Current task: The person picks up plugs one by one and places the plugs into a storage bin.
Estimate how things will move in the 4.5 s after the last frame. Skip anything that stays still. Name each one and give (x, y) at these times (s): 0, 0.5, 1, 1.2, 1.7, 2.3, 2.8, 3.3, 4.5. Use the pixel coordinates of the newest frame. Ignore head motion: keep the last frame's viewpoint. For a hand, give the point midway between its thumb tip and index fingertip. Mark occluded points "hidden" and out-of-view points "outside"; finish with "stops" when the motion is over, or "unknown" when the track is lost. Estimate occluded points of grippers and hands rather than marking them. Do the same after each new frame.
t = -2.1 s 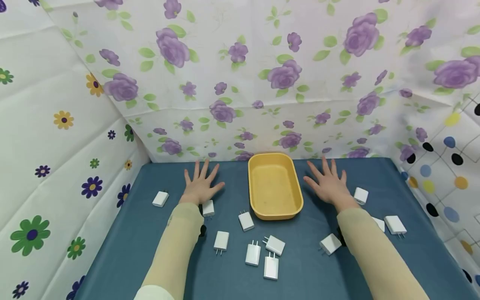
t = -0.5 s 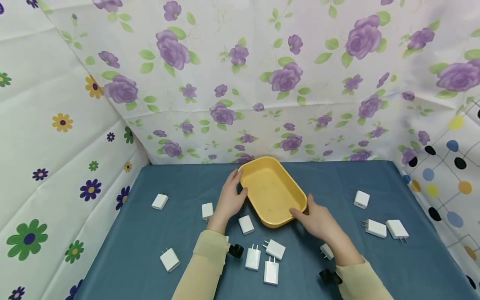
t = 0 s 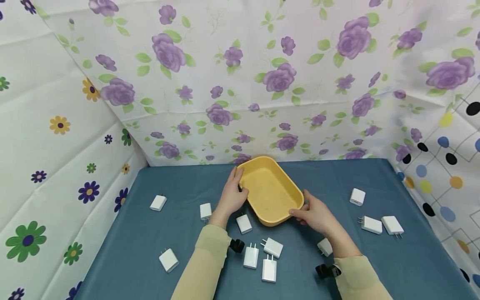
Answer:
white charger plug: (358, 197) (358, 197) (358, 197) (358, 197) (358, 197) (358, 197) (356, 199) (354, 198) (345, 187)
left hand: (242, 177) (247, 181) (238, 184) stops
right hand: (294, 198) (295, 196) (304, 184) (301, 186) (303, 185) (340, 188) (351, 195) (350, 195) (341, 187)

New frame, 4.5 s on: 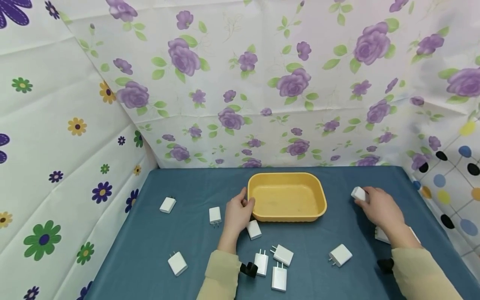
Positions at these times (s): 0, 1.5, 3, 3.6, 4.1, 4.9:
white charger plug: (359, 194) (269, 191) stops
right hand: (353, 195) (264, 187) (259, 190) (262, 185) (261, 186) (294, 186)

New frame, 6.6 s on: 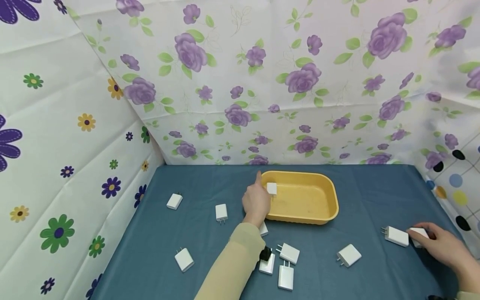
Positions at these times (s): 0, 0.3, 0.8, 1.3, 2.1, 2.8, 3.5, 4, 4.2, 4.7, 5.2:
white charger plug: (419, 237) (418, 237) (419, 237) (420, 221) (309, 192) (288, 191) (286, 191) stops
right hand: (407, 228) (405, 228) (407, 230) (412, 216) (302, 186) (282, 188) stops

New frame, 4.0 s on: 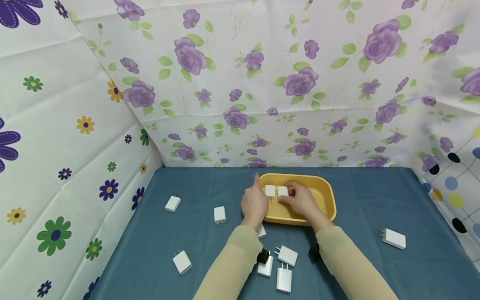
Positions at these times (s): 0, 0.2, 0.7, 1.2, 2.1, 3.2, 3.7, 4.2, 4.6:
right hand: (278, 190) (279, 189) (278, 189) (278, 189) (278, 189) (285, 185) (302, 191) (335, 205) (347, 225)

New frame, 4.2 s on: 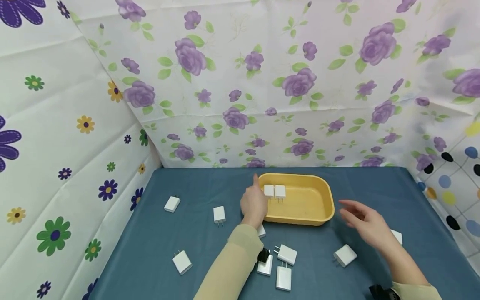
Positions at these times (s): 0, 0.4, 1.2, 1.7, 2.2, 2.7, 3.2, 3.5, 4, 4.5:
white charger plug: (345, 255) (345, 255) (343, 255) (343, 252) (348, 247) stops
right hand: (333, 204) (345, 223) (338, 241) (330, 239) (337, 239) (338, 240) (336, 241) (335, 241) (335, 244) (336, 240)

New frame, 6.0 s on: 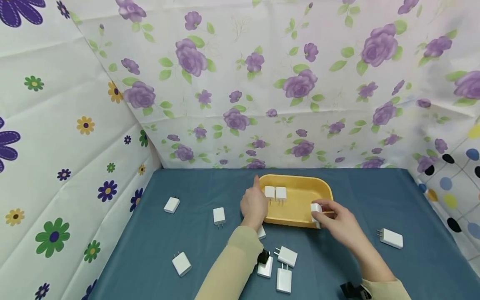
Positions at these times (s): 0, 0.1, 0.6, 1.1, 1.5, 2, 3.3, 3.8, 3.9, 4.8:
white charger plug: (317, 212) (313, 209) (300, 197) (297, 194) (296, 194) stops
right hand: (306, 205) (304, 203) (293, 192) (291, 190) (289, 190) stops

